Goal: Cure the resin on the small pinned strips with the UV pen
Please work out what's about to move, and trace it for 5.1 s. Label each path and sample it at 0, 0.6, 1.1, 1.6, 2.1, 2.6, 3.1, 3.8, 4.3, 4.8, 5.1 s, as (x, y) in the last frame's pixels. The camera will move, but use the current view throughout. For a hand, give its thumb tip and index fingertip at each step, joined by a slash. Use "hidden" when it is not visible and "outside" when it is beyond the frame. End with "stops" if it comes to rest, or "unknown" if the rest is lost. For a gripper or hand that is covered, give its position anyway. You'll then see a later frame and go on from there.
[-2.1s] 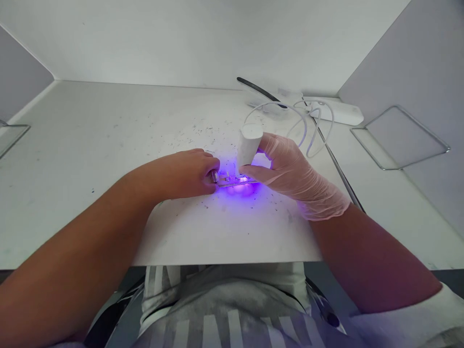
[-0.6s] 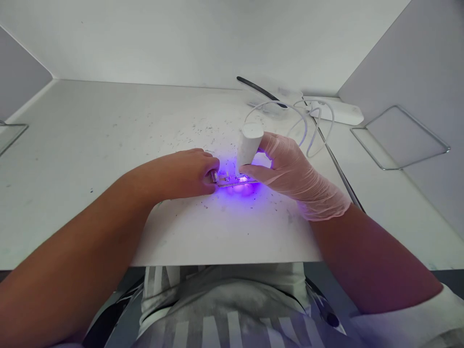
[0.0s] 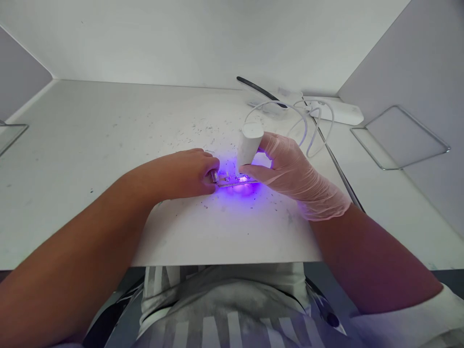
left hand: (217, 186)/(207, 186) (216, 187)/(206, 185) (215, 186)/(206, 185) (213, 186)/(209, 184) (212, 187)/(206, 184) (209, 187)/(204, 185) (205, 188)/(201, 187) (198, 189)/(195, 188) stops

